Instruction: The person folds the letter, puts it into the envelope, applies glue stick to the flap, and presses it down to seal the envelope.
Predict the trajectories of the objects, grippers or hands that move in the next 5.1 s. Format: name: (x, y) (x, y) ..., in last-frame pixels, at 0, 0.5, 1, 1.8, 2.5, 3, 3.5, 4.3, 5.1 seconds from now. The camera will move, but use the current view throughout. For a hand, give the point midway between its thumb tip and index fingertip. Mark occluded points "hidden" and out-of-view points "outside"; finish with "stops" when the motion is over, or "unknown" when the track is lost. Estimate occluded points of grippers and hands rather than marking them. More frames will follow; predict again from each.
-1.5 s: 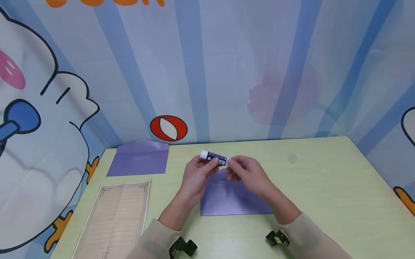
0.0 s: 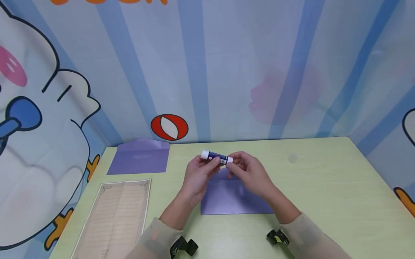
glue stick with dark blue label: (217, 158) (218, 158) (218, 158) (219, 157) (248, 163) (244, 180) (233, 181) (238, 182) (228, 181)
left hand: (216, 155) (217, 155) (216, 155) (219, 155) (215, 172) (212, 186) stops
right hand: (225, 160) (226, 158) (226, 161) (224, 157) (246, 159) (239, 176) (228, 178) (234, 179) (225, 178)

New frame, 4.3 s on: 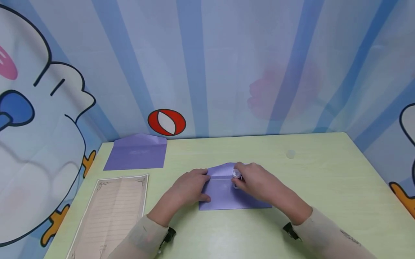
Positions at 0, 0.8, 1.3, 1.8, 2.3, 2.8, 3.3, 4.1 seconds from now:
glue stick with dark blue label: (236, 178) (226, 177) (228, 177) (246, 176) (253, 157) (247, 142) (231, 141) (219, 144)
left hand: (210, 184) (210, 184) (210, 184) (210, 184) (210, 184) (216, 160) (219, 141) (217, 140)
right hand: (232, 175) (223, 174) (224, 174) (242, 172) (251, 153) (249, 140) (234, 143) (227, 147)

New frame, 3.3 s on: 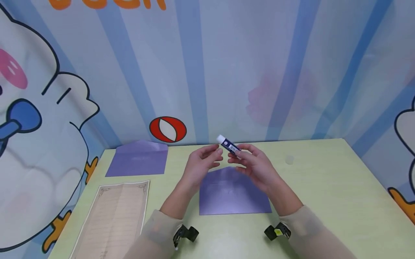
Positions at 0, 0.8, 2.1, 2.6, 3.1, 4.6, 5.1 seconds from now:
glue stick with dark blue label: (230, 146) (219, 150) stops
right hand: (233, 148) (227, 152) stops

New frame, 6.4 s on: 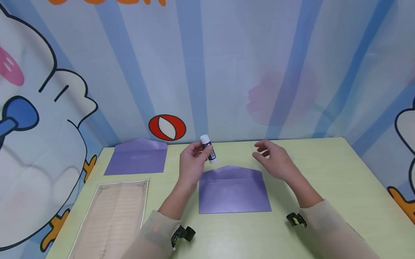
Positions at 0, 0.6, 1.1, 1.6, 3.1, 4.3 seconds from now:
glue stick with dark blue label: (209, 149) (205, 154) (205, 157) (212, 155) (219, 160) (219, 161)
translucent glue stick cap: hidden hidden (283, 154) (243, 151) (231, 158) (230, 159)
left hand: (209, 143) (210, 152) (208, 156) (213, 155) (220, 159) (220, 160)
right hand: (250, 148) (279, 153) (271, 152) (240, 149) (227, 156) (226, 157)

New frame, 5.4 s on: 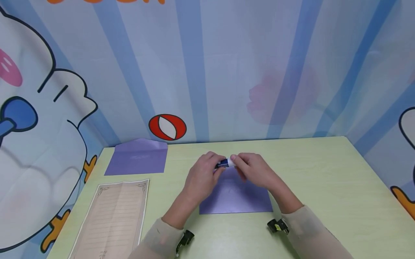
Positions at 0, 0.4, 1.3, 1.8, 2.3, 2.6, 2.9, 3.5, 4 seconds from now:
glue stick with dark blue label: (222, 163) (219, 160) (218, 160) (223, 163) (242, 157) (260, 151) (281, 145) (301, 148) (300, 151)
translucent glue stick cap: (231, 163) (230, 155) (209, 153) (211, 155) (232, 149) (250, 143) (271, 138) (293, 144) (291, 146)
left hand: (224, 162) (221, 158) (215, 156) (218, 157) (216, 154) (212, 155) (206, 158) (200, 163) (199, 164)
right hand: (232, 162) (231, 155) (221, 162) (219, 164) (237, 157) (254, 152) (273, 147) (293, 149) (294, 151)

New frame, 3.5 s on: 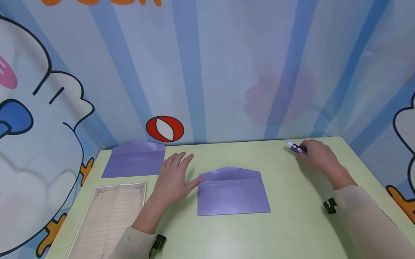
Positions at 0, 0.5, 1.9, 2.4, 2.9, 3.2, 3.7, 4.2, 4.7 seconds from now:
left hand: (198, 164) (197, 165) (202, 164) (206, 170) (204, 170) (204, 172) (203, 179) (211, 185) (219, 185)
right hand: (290, 150) (291, 152) (258, 156) (245, 166) (246, 166) (246, 170) (247, 179) (239, 181) (230, 183)

